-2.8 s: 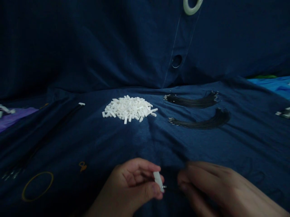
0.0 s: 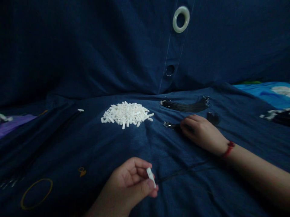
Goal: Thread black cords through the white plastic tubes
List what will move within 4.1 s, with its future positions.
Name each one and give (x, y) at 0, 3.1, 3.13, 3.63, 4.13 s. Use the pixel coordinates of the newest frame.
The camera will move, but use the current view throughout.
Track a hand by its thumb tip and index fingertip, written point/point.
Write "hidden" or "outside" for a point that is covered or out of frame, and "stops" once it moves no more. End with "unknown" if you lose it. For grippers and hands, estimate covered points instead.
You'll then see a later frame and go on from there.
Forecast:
left hand: (158, 180)/(150, 169) (161, 185)/(155, 173) (160, 184)/(155, 172) (161, 189)/(153, 173) (157, 179)/(152, 167)

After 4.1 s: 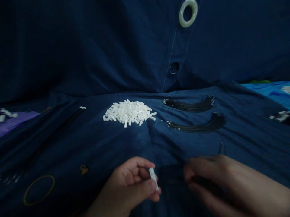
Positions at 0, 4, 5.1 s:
white plastic connector tube: (154, 178) (154, 187) (158, 188)
black cord with metal tips: hidden (211, 189) (209, 182)
left hand: (160, 181)/(155, 168) (161, 192)/(156, 179) (167, 189)/(158, 179)
right hand: (198, 181)/(196, 192) (209, 169)/(207, 165) (189, 124)/(189, 124)

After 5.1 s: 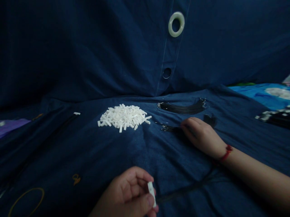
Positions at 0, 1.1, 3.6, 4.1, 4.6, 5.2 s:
black cord with metal tips: (199, 184) hidden hidden (193, 194) hidden hidden
black cord with metal tips: (188, 127) (186, 173) hidden (190, 176) hidden hidden
black cord with metal tips: hidden hidden (185, 129) (197, 134) (191, 173) (192, 172)
left hand: (160, 194)/(152, 185) (156, 188)/(154, 183) unknown
right hand: (182, 127)/(182, 127) (179, 182)/(170, 183) (178, 130)/(179, 131) (197, 142)/(190, 138) (184, 179)/(179, 183) (187, 185)/(178, 184)

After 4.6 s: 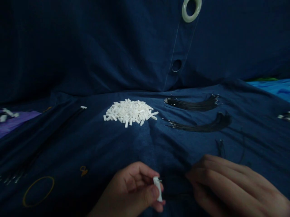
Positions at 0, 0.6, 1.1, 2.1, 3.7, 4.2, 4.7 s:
white plastic connector tube: (158, 189) (158, 189) (162, 196) hidden (153, 182) (154, 184) (156, 188)
black cord with metal tips: hidden hidden hidden hidden (189, 185) (189, 185) (190, 191)
black cord with metal tips: (206, 175) (207, 174) (204, 184) hidden hidden hidden hidden
black cord with metal tips: hidden hidden hidden (195, 126) hidden hidden (194, 169)
left hand: (165, 184)/(159, 179) (164, 186)/(159, 182) (168, 196)/(161, 189) unknown
right hand: (198, 181)/(191, 184) (201, 187)/(190, 185) (191, 189)/(180, 194) (190, 127)/(188, 127) unknown

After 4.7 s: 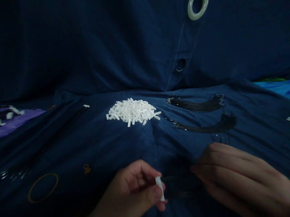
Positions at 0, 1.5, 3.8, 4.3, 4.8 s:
white plastic connector tube: (160, 189) (159, 196) (158, 185) (159, 187) (161, 189)
black cord with metal tips: (195, 193) hidden (204, 170) (205, 171) (211, 166)
left hand: (167, 184)/(160, 179) (173, 191)/(164, 185) (164, 179)/(160, 175) (164, 181)/(160, 177) (172, 188)/(160, 180)
right hand: (207, 180)/(194, 180) (204, 187)/(181, 170) unknown

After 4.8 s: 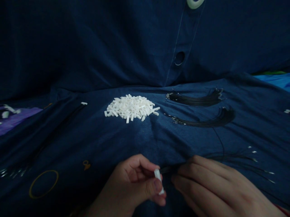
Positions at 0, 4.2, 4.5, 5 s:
black cord with metal tips: (208, 159) (200, 158) (206, 157) (210, 155)
left hand: (170, 180)/(159, 173) (165, 175)/(154, 170) (166, 179)/(154, 173) (166, 180)/(157, 173)

